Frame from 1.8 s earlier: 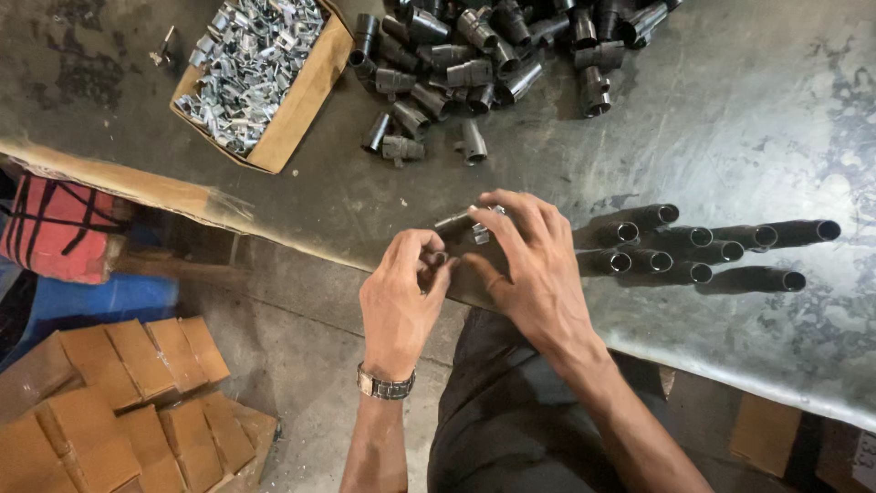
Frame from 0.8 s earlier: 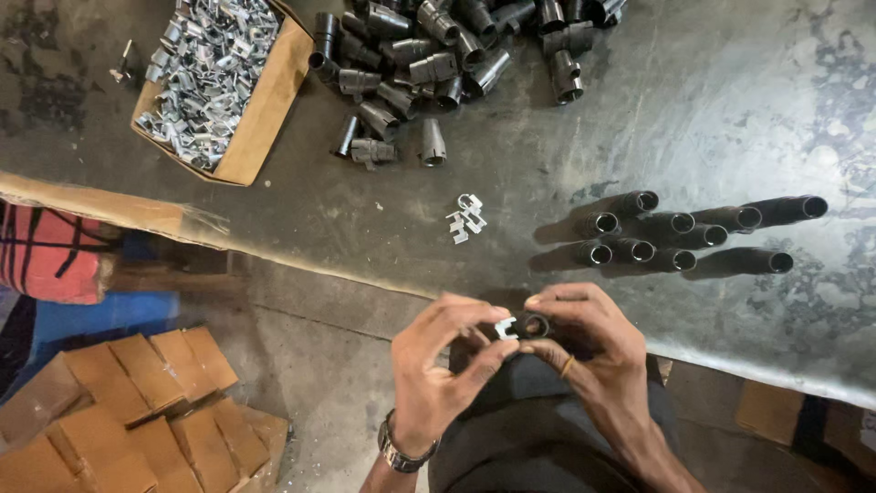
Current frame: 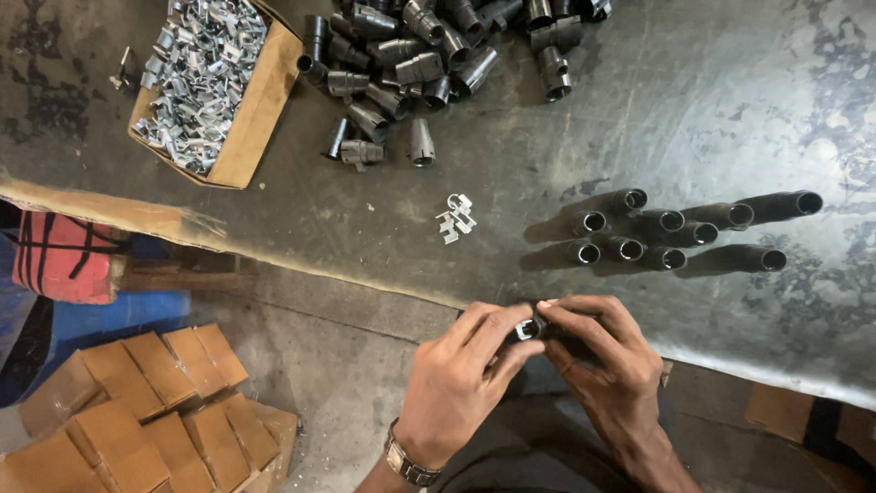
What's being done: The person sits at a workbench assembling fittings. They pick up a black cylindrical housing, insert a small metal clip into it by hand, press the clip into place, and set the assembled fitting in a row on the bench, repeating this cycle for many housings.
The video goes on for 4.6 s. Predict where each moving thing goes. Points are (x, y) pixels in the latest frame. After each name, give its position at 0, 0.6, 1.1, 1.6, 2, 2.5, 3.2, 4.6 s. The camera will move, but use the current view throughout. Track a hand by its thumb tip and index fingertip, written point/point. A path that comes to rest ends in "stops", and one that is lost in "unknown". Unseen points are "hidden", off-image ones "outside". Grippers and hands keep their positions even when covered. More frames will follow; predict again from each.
black cylindrical housing: (535, 329) (538, 325) (519, 267) (517, 257) (545, 252) (640, 204) hidden hidden
bunch of black assembled housings: (673, 234) (673, 234) (673, 234) (673, 234) (673, 234) (710, 218) outside outside
left hand: (538, 350)/(525, 312) (554, 340)/(539, 302) (535, 274)/(523, 250) (533, 266)/(520, 236) (556, 279)/(541, 193) (629, 227)/(647, 135) (702, 7)/outside outside
right hand: (544, 340)/(548, 303) (544, 341)/(555, 303) (617, 340)/(639, 339) (594, 344)/(609, 339) (644, 319)/(827, 264) (641, 259)/(828, 187) (705, 45)/outside outside

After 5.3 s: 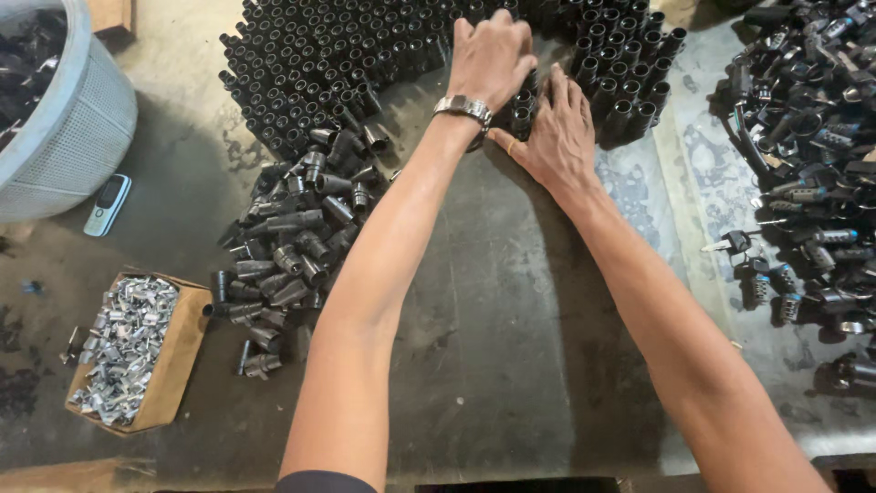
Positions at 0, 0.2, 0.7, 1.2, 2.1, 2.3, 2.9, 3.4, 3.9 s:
bunch of black assembled housings: (517, 103) (509, 97) (501, 87) (539, 56) hidden hidden hidden hidden hidden
black cylindrical housing: hidden hidden hidden hidden hidden hidden hidden (466, 284) (508, 350)
left hand: (543, 55)/(532, 44) (504, 54)/(472, 14) (548, 115)/(451, 77) (569, 69)/(485, 32) (311, 255)/(316, 232) (289, 337)/(281, 316) (397, 372)/(391, 360) (380, 370)/(376, 347) (391, 404)/(390, 386)
right hand: (490, 135)/(545, 69) (488, 145)/(548, 75) (522, 239)/(576, 173) (508, 245)/(568, 177) (498, 249)/(513, 186) (406, 260)/(395, 187) (424, 311)/(415, 262) (464, 343)/(445, 304) (496, 372)/(490, 330)

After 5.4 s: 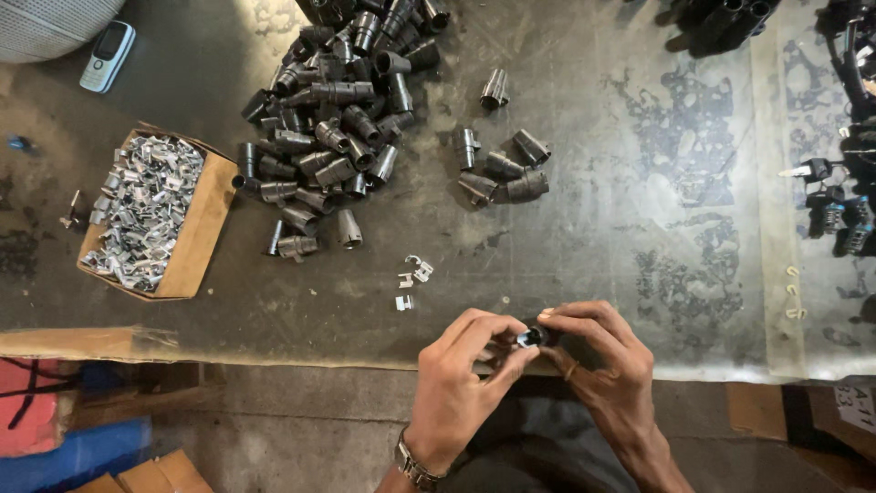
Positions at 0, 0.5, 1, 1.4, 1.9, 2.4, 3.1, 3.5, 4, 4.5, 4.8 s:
black cylindrical housing: (543, 333) (600, 310) (645, 232) (632, 233) stops
black cylindrical housing: (526, 188) (526, 188) (526, 188) (526, 188) (531, 225) (528, 328) (533, 343) (532, 347) (587, 335) (628, 283) (628, 283)
small metal clip: hidden hidden hidden hidden hidden (452, 282) (488, 341) (520, 350) hidden hidden hidden
small metal clip: hidden hidden hidden hidden (468, 294) (468, 294) (468, 294) (468, 294) (468, 294) (469, 311) (456, 338)
left hand: (534, 351)/(519, 331) (512, 339)/(488, 284) (432, 283)/(433, 261) (445, 295)/(441, 283) (461, 304)/(451, 290) (460, 298)/(475, 272) (494, 352)/(486, 335) (527, 363)/(516, 338) (511, 344)/(492, 301) (482, 321)/(464, 312) (470, 333)/(455, 329)
right hand: (539, 348)/(547, 316) (570, 312)/(581, 285) (631, 245)/(647, 225) (620, 254)/(662, 214) (528, 247)/(526, 216) (523, 339)/(520, 305) (514, 364)/(533, 331) (526, 358)/(538, 335) (552, 342)/(578, 315) (548, 291)/(573, 260) (479, 215)/(491, 184)

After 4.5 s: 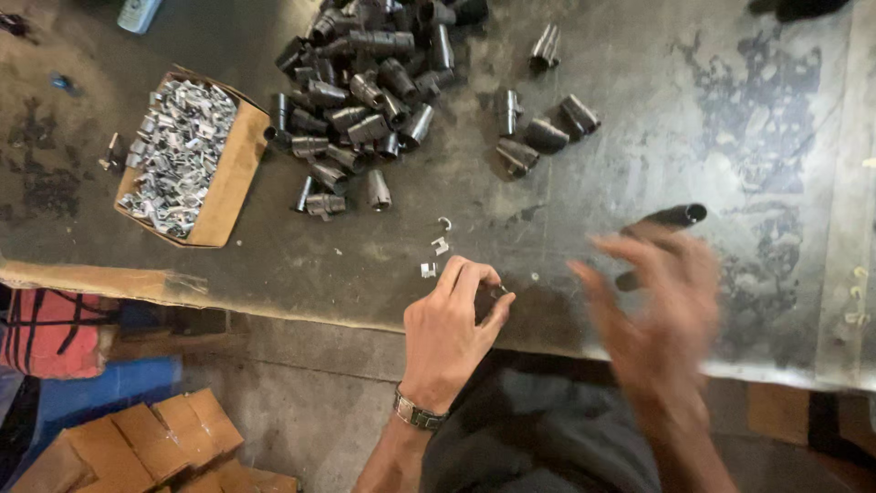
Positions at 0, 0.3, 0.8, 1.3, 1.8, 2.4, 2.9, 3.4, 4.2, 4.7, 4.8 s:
black cylindrical housing: (516, 155) (517, 163) (545, 332) (543, 342) (543, 338) (535, 282) (551, 262) (555, 263) (560, 306) (549, 307) (549, 305)
small metal clip: (495, 285) (480, 311) (515, 330) (519, 339) (521, 339) (543, 278) (577, 298) (583, 304) (522, 307) hidden hidden
left hand: (508, 296)/(490, 285) (494, 307)/(479, 302) (517, 344)/(509, 315) (520, 354)/(518, 325) (518, 357)/(518, 328) (547, 299)/(541, 272) (556, 276)/(550, 239) (576, 320)/(581, 288) (525, 320)/(523, 291) (540, 327)/(539, 301) (551, 331)/(548, 282)
right hand: (581, 271)/(613, 241) (513, 186)/(531, 153) (550, 348)/(547, 310) (551, 348)/(540, 323) (548, 345)/(539, 321) (595, 339)/(620, 285) (580, 323)/(604, 272) (597, 306)/(604, 270) (557, 319)/(561, 292) stops

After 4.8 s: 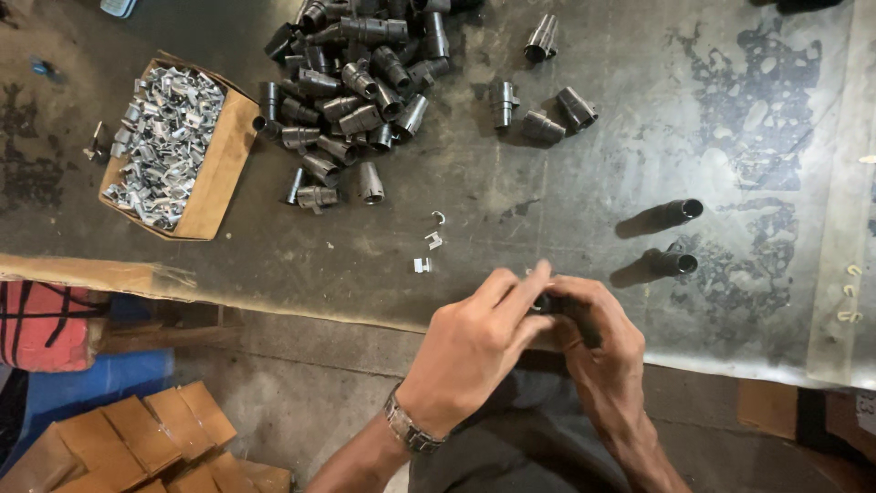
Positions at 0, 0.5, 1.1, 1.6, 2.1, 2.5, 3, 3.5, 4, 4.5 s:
black cylindrical housing: (543, 301) (638, 225) (647, 216) stops
black cylindrical housing: (543, 127) (543, 127) (545, 133) (517, 263) (509, 290) (514, 300) (513, 294) (611, 201) stops
black cylindrical housing: (576, 107) (576, 107) (576, 107) (576, 107) (576, 107) (576, 107) (576, 107) (576, 107) (531, 268) (533, 287)
small metal clip: (434, 240) (434, 240) (432, 247) (452, 262) (478, 289) (492, 307) hidden hidden hidden hidden
left hand: (544, 327)/(543, 278) (638, 247)/(629, 208) (441, 251)/(431, 237) (459, 278)/(460, 250) (483, 303)/(474, 277) (492, 321)/(486, 296) (521, 318)/(509, 269) (593, 210)/(591, 163) (505, 267)/(522, 235) (457, 223)/(449, 205)
right hand: (554, 316)/(553, 288) (599, 333)/(628, 319) (527, 168)/(519, 135) (512, 279)/(522, 244) (513, 306)/(524, 269) (516, 318)/(528, 286) (523, 312)/(538, 287) (572, 306)/(594, 291) (524, 295)/(552, 230) (508, 297)/(542, 273)

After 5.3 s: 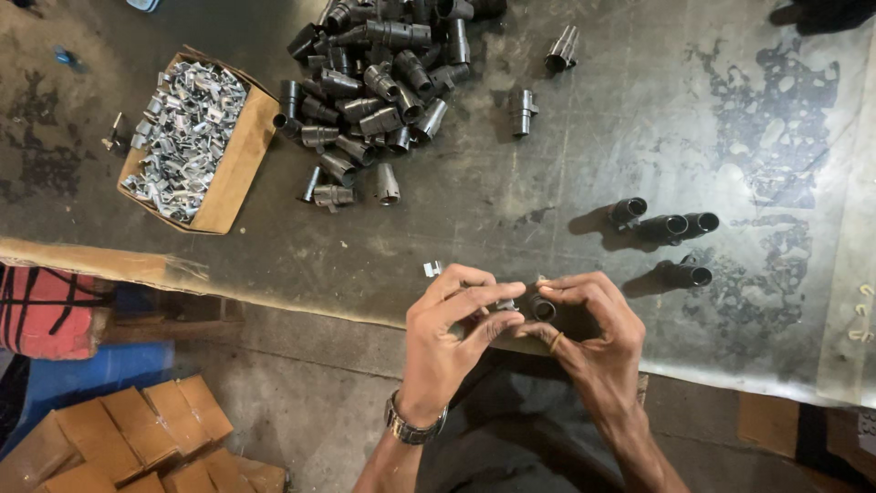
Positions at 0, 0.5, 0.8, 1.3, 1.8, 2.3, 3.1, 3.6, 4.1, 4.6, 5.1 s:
black cylindrical housing: (542, 308) (538, 310) (533, 308) (552, 284) (595, 238) stops
black cylindrical housing: (523, 112) (523, 112) (523, 112) (523, 112) (523, 112) (496, 218) (490, 296) (489, 303) (496, 298) (499, 278) (508, 278)
small metal clip: (505, 304) (529, 311) (529, 310) hidden hidden hidden hidden hidden hidden hidden hidden
small metal clip: (433, 270) (433, 270) (433, 270) (433, 270) (433, 270) (435, 289) (452, 310) (467, 309) (472, 304) (507, 277) hidden
left hand: (517, 316)/(516, 286) (532, 322)/(529, 295) (533, 320)/(526, 296) (563, 297)/(556, 270) (445, 281)/(424, 253) (443, 298)/(436, 277) (463, 320)/(456, 293) (481, 322)/(476, 287) (494, 311)/(485, 287) (510, 291)/(505, 265) (519, 292)/(508, 267)
right hand: (523, 324)/(549, 292) (533, 321)/(547, 290) (536, 327)/(550, 294) (558, 322)/(592, 274) (499, 242)/(511, 198) (494, 239)/(493, 195) (490, 316)/(492, 276) (496, 322)/(493, 281) (506, 317)/(503, 278) (574, 334)/(603, 306) (583, 336)/(599, 317)

